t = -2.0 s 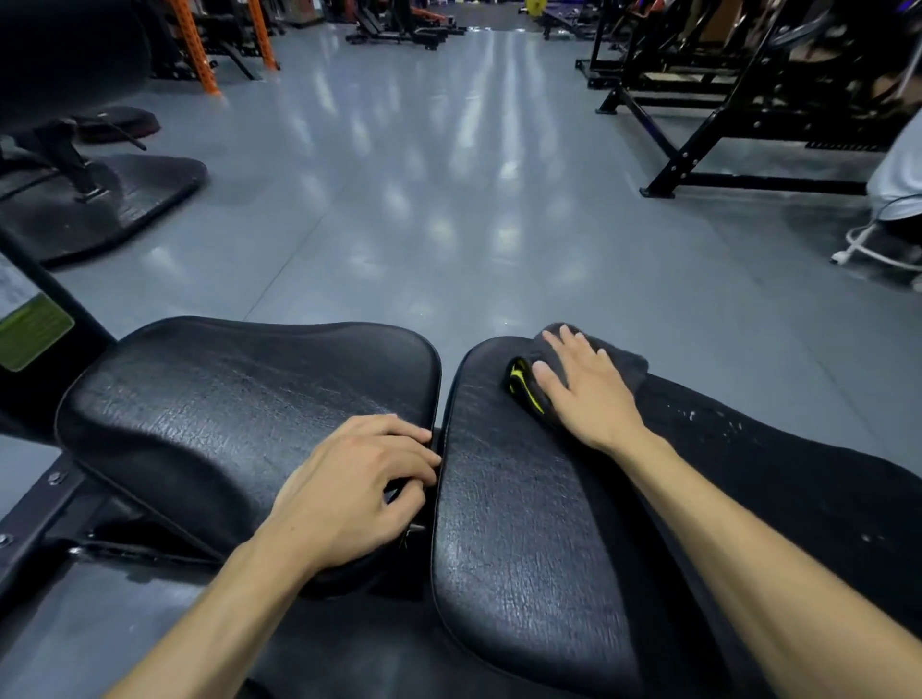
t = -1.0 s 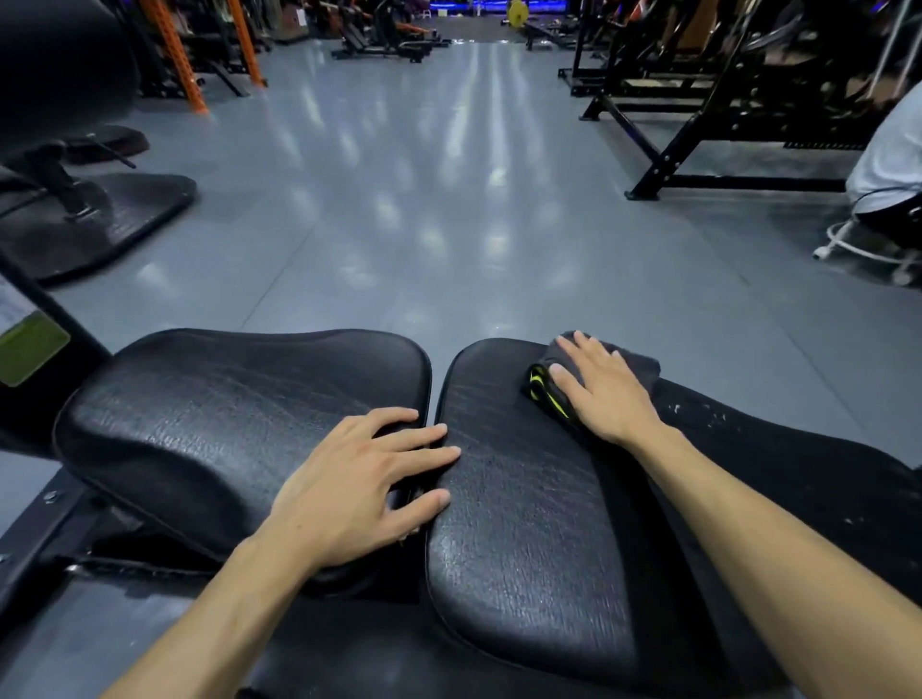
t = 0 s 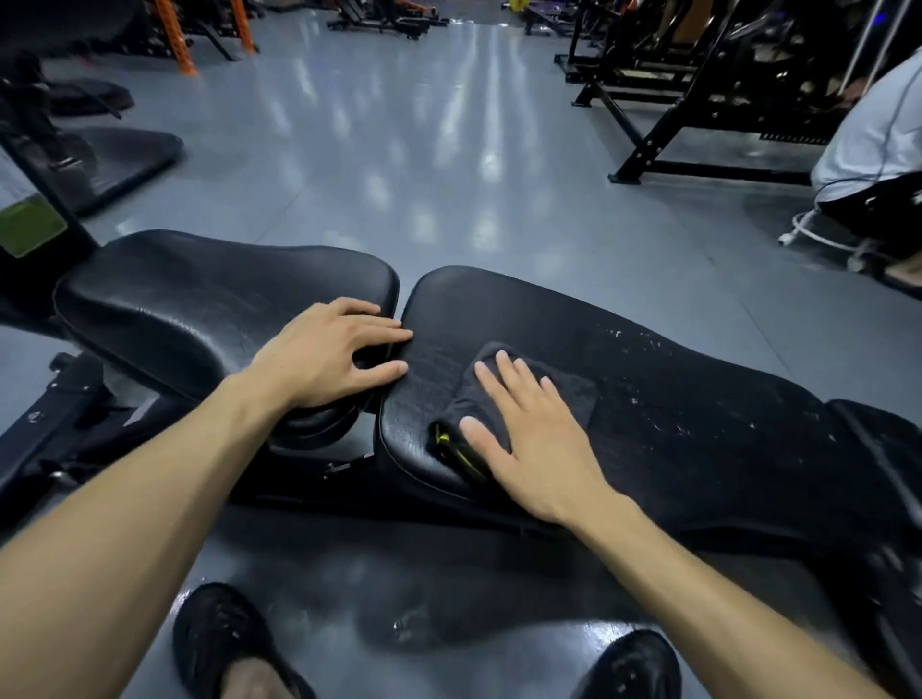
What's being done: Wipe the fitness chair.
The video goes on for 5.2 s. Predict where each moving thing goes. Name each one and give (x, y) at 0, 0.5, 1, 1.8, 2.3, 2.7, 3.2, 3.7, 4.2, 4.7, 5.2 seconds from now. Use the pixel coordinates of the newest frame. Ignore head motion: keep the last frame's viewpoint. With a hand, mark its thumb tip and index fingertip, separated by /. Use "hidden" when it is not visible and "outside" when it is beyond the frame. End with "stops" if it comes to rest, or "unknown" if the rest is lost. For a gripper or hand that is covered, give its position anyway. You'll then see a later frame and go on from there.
dark grey and yellow cleaning cloth: (516, 415) (641, 470) (671, 476) (707, 483) (595, 395) (632, 363) (596, 403) (593, 323) (638, 421) (631, 351) (666, 397)
left hand: (404, 365)/(407, 336) (476, 405)/(467, 379) (470, 400)/(468, 378) (470, 408)/(471, 381) (471, 406)/(475, 378) stops
right hand: (470, 419)/(481, 361) (595, 464)/(606, 410) (633, 463)/(647, 418) (675, 478)/(661, 417) (558, 395)/(560, 343) (608, 361)/(599, 323) (573, 421)/(552, 359) (572, 316)/(564, 285) (611, 439)/(597, 374) (611, 355)/(595, 317) (657, 417)/(623, 364)

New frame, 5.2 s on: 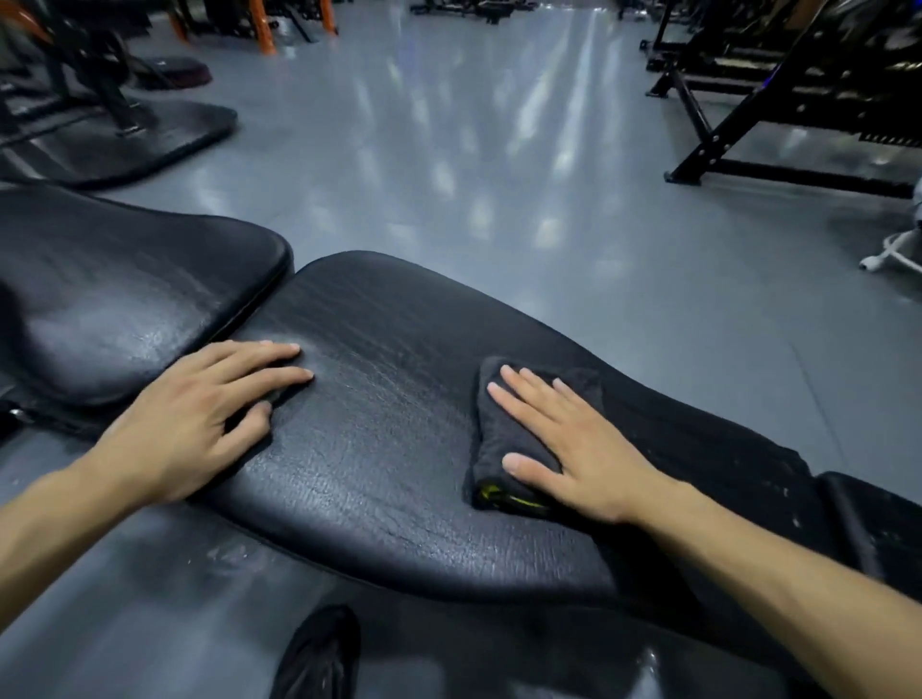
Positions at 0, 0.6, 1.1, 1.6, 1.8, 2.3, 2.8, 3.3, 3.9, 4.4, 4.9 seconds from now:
dark grey and yellow cleaning cloth: (534, 435) (564, 469) (581, 393) (599, 515) (627, 421) (575, 460) (657, 461) (715, 493) (813, 613) (879, 627) (805, 497)
left hand: (271, 405)/(305, 376) (273, 413)/(299, 375) (267, 410)/(295, 374) (455, 469)/(461, 438) (453, 469)/(460, 436) (451, 467)/(459, 431) (445, 468)/(445, 454) (450, 470)/(446, 454) (458, 478)/(442, 453) (591, 517)/(585, 478) (595, 500)/(598, 472)
right hand: (509, 458)/(499, 386) (535, 487)/(520, 410) (543, 399)/(547, 347) (563, 540)/(556, 449) (594, 424)/(597, 370) (539, 468)/(529, 397) (628, 462)/(618, 402) (685, 485)/(675, 428) (779, 599)/(771, 525) (866, 609)/(843, 541) (774, 465)/(798, 443)

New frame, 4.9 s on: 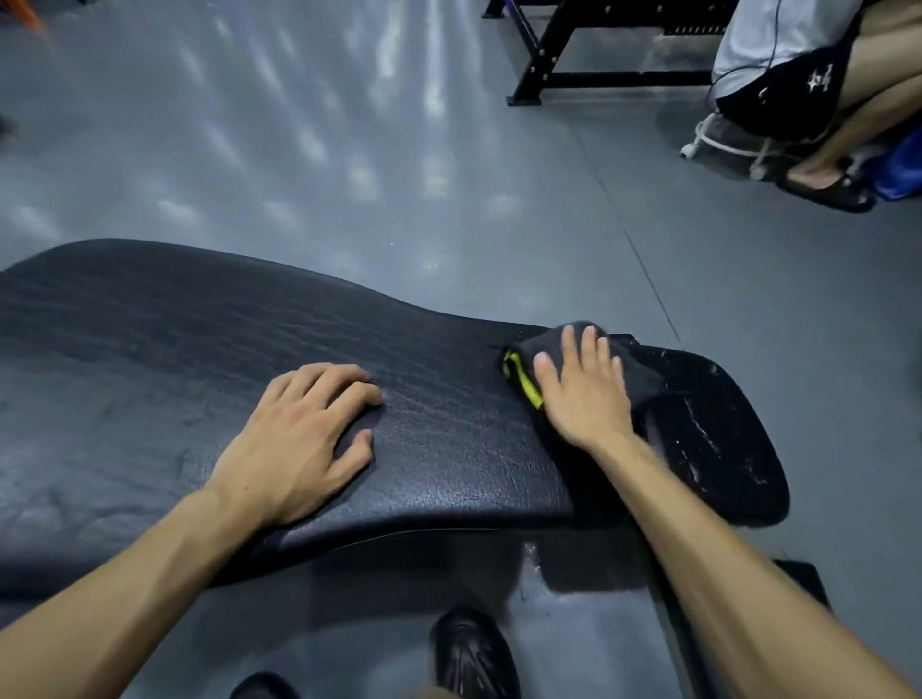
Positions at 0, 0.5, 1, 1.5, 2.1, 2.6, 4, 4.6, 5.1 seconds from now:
dark grey and yellow cleaning cloth: (579, 375) (509, 354) (472, 346) (531, 350) (570, 396) (562, 439) (880, 539) (690, 425) (671, 414)
left hand: (362, 437)/(371, 408) (366, 431)/(372, 404) (366, 432)/(369, 405) (367, 430)/(371, 406) (363, 433)/(369, 406) (364, 435)/(370, 409) (577, 436)/(555, 398) (567, 445)/(560, 404) (568, 442)/(563, 400)
right hand: (545, 354)/(573, 328) (468, 340)/(487, 307) (436, 329)/(443, 294) (484, 343)/(509, 307) (518, 393)/(554, 350) (517, 427)/(549, 375) (893, 505)/(854, 495) (651, 419)/(658, 385) (635, 414)/(639, 375)

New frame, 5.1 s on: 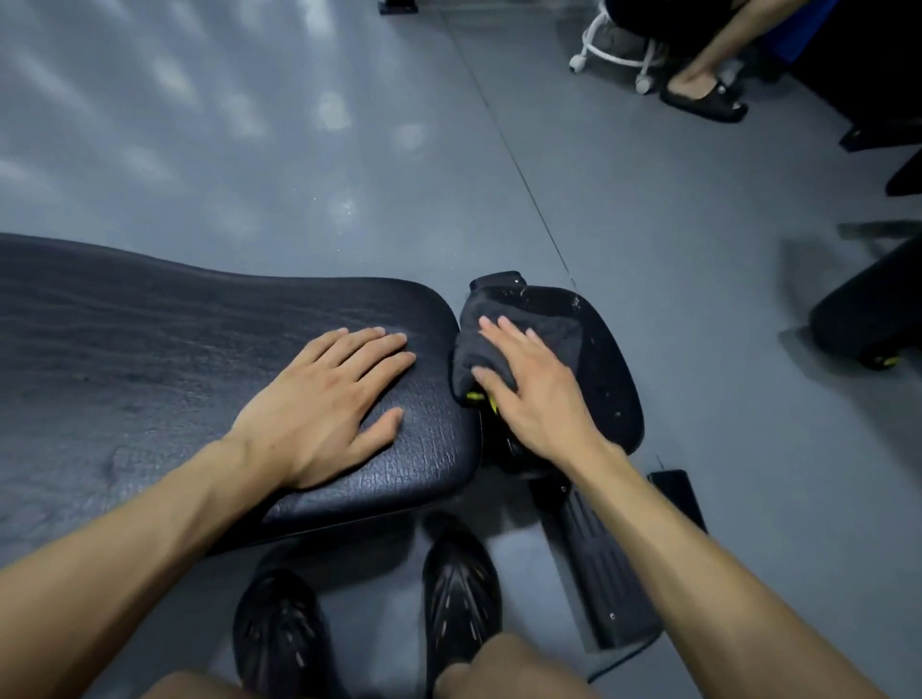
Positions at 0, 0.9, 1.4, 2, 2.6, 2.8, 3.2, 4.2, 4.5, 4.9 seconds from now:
dark grey and yellow cleaning cloth: (516, 360) (510, 336) (526, 386) (544, 396) (591, 427) (578, 343) (610, 388) (611, 440) (531, 367) (524, 367)
right hand: (477, 366)/(483, 321) (474, 330)/(476, 292) (492, 397)/(492, 346) (513, 410)/(514, 355) (561, 447)/(564, 390) (549, 327)/(559, 297) (583, 384)/(600, 343) (578, 439)/(600, 398) (490, 373)/(497, 330) (488, 389)/(483, 345)

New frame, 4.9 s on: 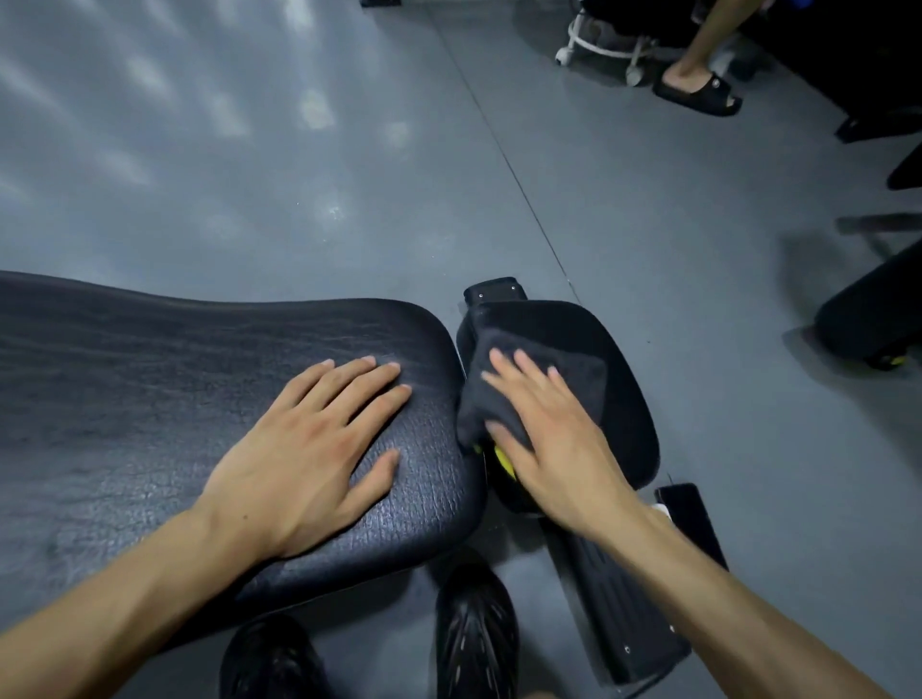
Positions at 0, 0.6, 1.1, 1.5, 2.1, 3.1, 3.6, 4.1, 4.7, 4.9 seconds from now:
dark grey and yellow cleaning cloth: (530, 398) (531, 413) (603, 561) (570, 485) (568, 493) (611, 472) (639, 454) (633, 401) (612, 357) (578, 313)
right hand: (491, 423)/(484, 372) (496, 426)/(486, 372) (579, 549)/(585, 486) (511, 522)/(521, 443) (527, 511)/(542, 451) (616, 466)/(672, 485) (654, 432)/(680, 422) (618, 367)/(620, 369) (601, 326)/(599, 335) (561, 278)/(563, 306)

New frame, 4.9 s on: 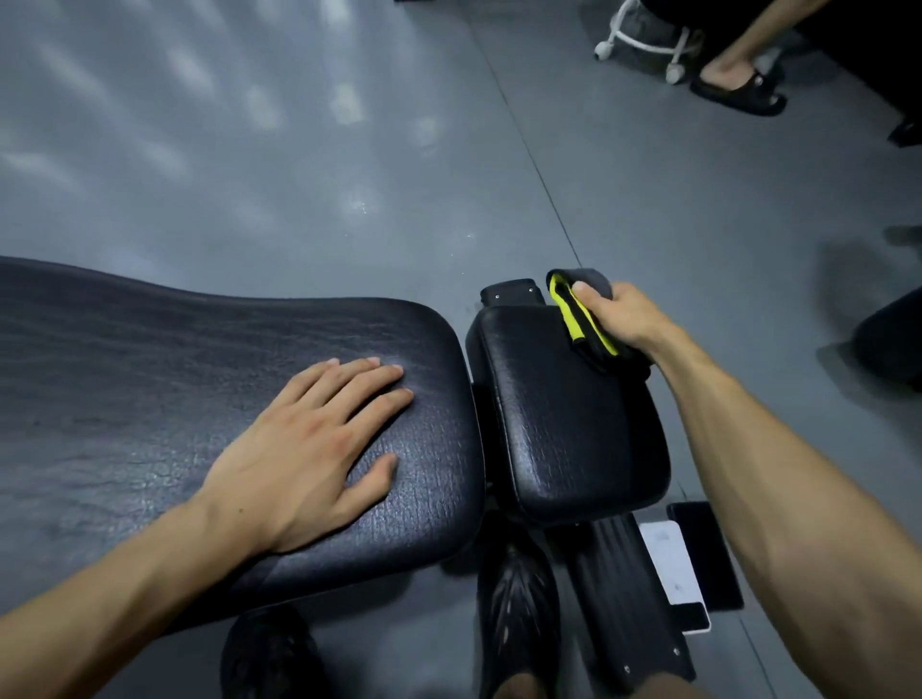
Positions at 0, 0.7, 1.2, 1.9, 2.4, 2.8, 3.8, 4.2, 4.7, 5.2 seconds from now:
dark grey and yellow cleaning cloth: (594, 320) (470, 321) (482, 326) (490, 410) (527, 499) (580, 279) (401, 397) (400, 392) (418, 372) (428, 418)
left hand: (393, 458)/(400, 398) (394, 455)/(402, 398) (394, 454)/(401, 396) (392, 452)/(399, 396) (392, 453)/(399, 398) (389, 452)/(398, 398) (221, 445)/(249, 414) (155, 475)/(189, 401) stops
right hand: (576, 284)/(578, 312) (427, 299)/(436, 303) (453, 313)/(461, 312) (477, 419)/(502, 412) (506, 531)/(540, 516) (608, 204)/(604, 232) (397, 318)/(364, 335) (376, 313)/(360, 306) (384, 316)/(387, 282) (393, 392)/(396, 348)

